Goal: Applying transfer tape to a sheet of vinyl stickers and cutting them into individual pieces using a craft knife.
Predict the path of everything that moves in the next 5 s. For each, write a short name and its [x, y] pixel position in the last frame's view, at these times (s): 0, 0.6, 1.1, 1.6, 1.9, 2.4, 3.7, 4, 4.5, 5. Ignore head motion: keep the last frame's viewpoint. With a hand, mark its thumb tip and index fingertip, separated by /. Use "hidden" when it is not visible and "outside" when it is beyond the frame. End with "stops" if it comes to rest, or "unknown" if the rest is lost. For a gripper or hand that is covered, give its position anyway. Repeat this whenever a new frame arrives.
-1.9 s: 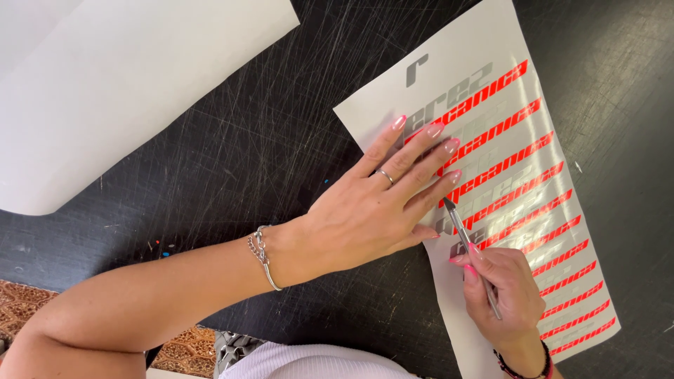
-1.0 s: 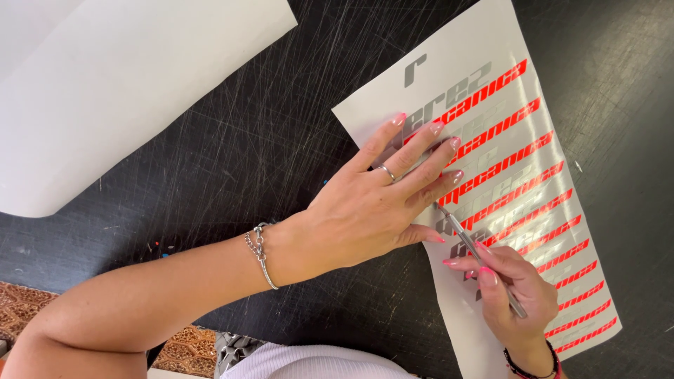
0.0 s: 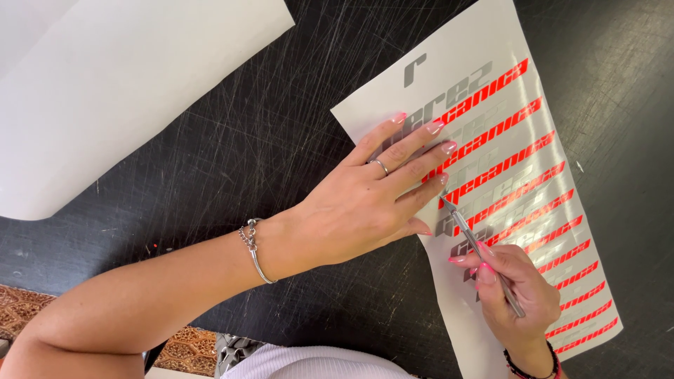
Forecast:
white sheet of gray and red vinyl stickers: [494, 211] [495, 211] [495, 211] [495, 210] [495, 210] [495, 211] [489, 229] [483, 209] [474, 183] [475, 184]
silver craft knife: [481, 256] [482, 256] [489, 257] [490, 253] [496, 253] [511, 252] hidden [563, 243] [527, 243] [528, 241]
left hand: [429, 233]/[440, 177] [431, 235]/[443, 177] [436, 242]/[427, 193] [441, 236]/[425, 195] [441, 234]/[425, 195] [431, 242]/[446, 189] [415, 154]/[457, 122] [426, 132]/[437, 77] [444, 155]/[429, 76] [443, 155]/[452, 93]
right hand: [485, 266]/[484, 249] [484, 265]/[484, 249] [493, 265]/[491, 250] [494, 264]/[494, 247] [498, 262]/[497, 246] [515, 263]/[510, 246] outside [537, 269]/[549, 227] [492, 262]/[511, 234] [496, 256]/[513, 238]

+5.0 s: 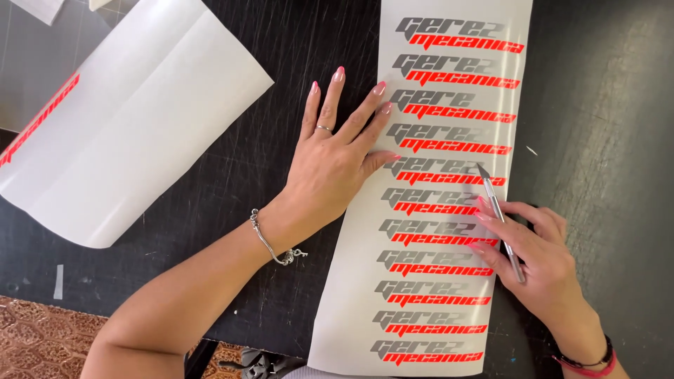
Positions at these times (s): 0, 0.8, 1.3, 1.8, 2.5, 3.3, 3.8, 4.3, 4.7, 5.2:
white sheet of gray and red vinyl stickers: [434, 177] [436, 182] [431, 188] [434, 185] [435, 184] [434, 188] [436, 184] [433, 185] [435, 187] [450, 190]
silver craft knife: [500, 222] [539, 220] [486, 168] [503, 167] [515, 162] [579, 160] [573, 157] [567, 155] stops
left hand: [397, 155]/[390, 107] [396, 148]/[388, 107] [396, 150]/[391, 107] [434, 164]/[419, 112] [432, 165]/[424, 118] [430, 162]/[424, 107] [428, 164]/[417, 111] [433, 162]/[418, 109] [434, 163]/[419, 111] [437, 168]/[424, 108]
right hand: [478, 243]/[484, 221] [529, 239]/[526, 199] [478, 168]/[482, 143] [491, 164]/[490, 138] [517, 156]/[504, 136] [581, 155]/[575, 146] [576, 150]/[568, 143] [571, 151]/[566, 141] [568, 153]/[561, 144] [556, 157]/[556, 151]

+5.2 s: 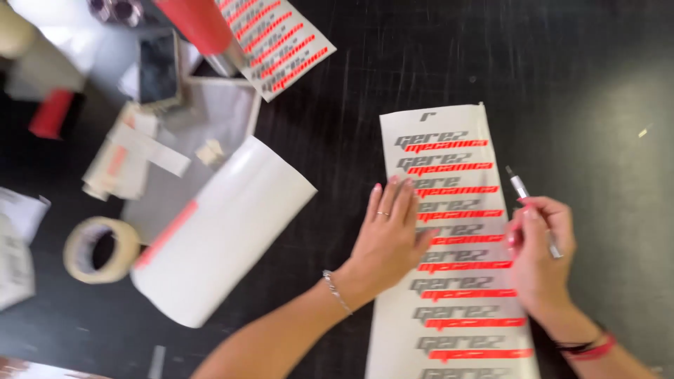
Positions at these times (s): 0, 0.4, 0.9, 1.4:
silver craft knife: [533, 212] [531, 215] [555, 157] [461, 150]
left hand: [436, 233]/[416, 191] [409, 209]/[407, 173] [432, 187]/[415, 151] [421, 133]/[416, 106]
right hand: [527, 212]/[525, 208] [525, 210]/[522, 210] [541, 143]/[532, 146] [453, 148]/[451, 146]

